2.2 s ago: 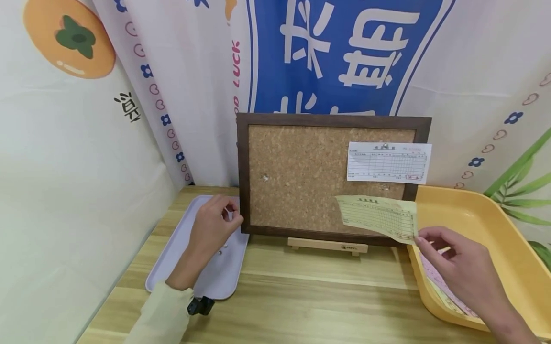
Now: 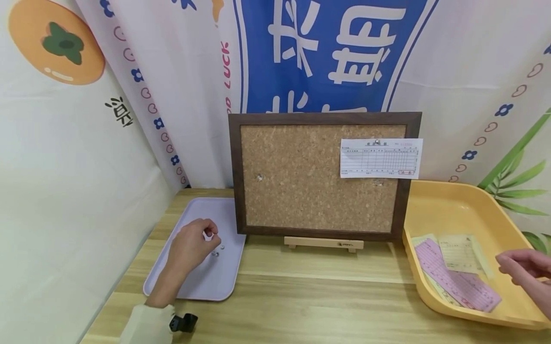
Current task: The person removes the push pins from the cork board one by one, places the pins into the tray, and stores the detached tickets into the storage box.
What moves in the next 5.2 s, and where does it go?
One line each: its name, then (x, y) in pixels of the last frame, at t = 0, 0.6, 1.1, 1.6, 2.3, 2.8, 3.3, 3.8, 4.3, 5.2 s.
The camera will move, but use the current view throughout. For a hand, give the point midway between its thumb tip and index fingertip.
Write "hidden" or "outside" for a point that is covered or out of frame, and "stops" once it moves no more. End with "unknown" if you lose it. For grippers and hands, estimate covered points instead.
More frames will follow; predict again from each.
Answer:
small metal push pin: (208, 236) (210, 245) (212, 253) stops
left hand: (208, 236) (250, 220) (291, 213) (329, 193) (358, 165) (371, 146) (373, 142) stops
right hand: (491, 256) (459, 237) (432, 214) (417, 192) (412, 172) (409, 174) stops

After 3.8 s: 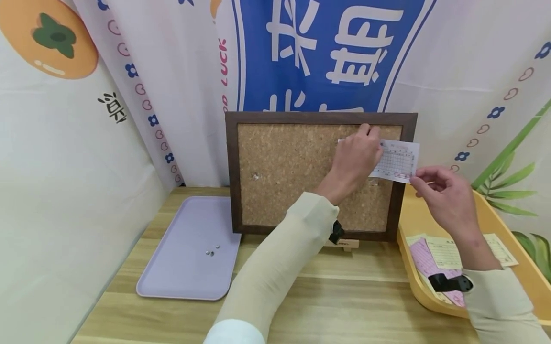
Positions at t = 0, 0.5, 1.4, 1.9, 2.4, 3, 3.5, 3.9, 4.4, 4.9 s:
white paper ticket: (379, 160) (378, 160) (378, 159) (378, 159) (379, 160) (379, 160) (379, 161) (379, 160) (382, 163) (389, 171)
left hand: (369, 142) (370, 139) (370, 138) (370, 139) (370, 140) (371, 138) (372, 139) (371, 140) (368, 147) (367, 155)
right hand: (405, 178) (404, 179) (404, 178) (403, 179) (405, 178) (404, 179) (404, 179) (405, 179) (406, 182) (414, 189)

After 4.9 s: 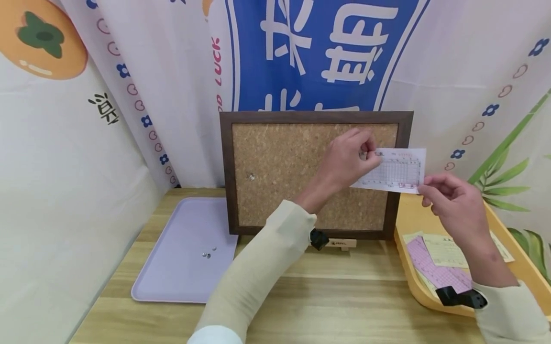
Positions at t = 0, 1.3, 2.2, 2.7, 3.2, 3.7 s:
white paper ticket: (386, 170) (403, 217) (433, 237) (454, 239) (453, 246) (447, 274)
small metal push pin: (365, 154) (277, 207) (217, 237) (201, 239) (196, 243) (196, 244)
left hand: (364, 154) (272, 207) (217, 234) (201, 239) (196, 243) (196, 243)
right hand: (410, 187) (438, 235) (474, 253) (497, 253) (494, 257) (485, 254)

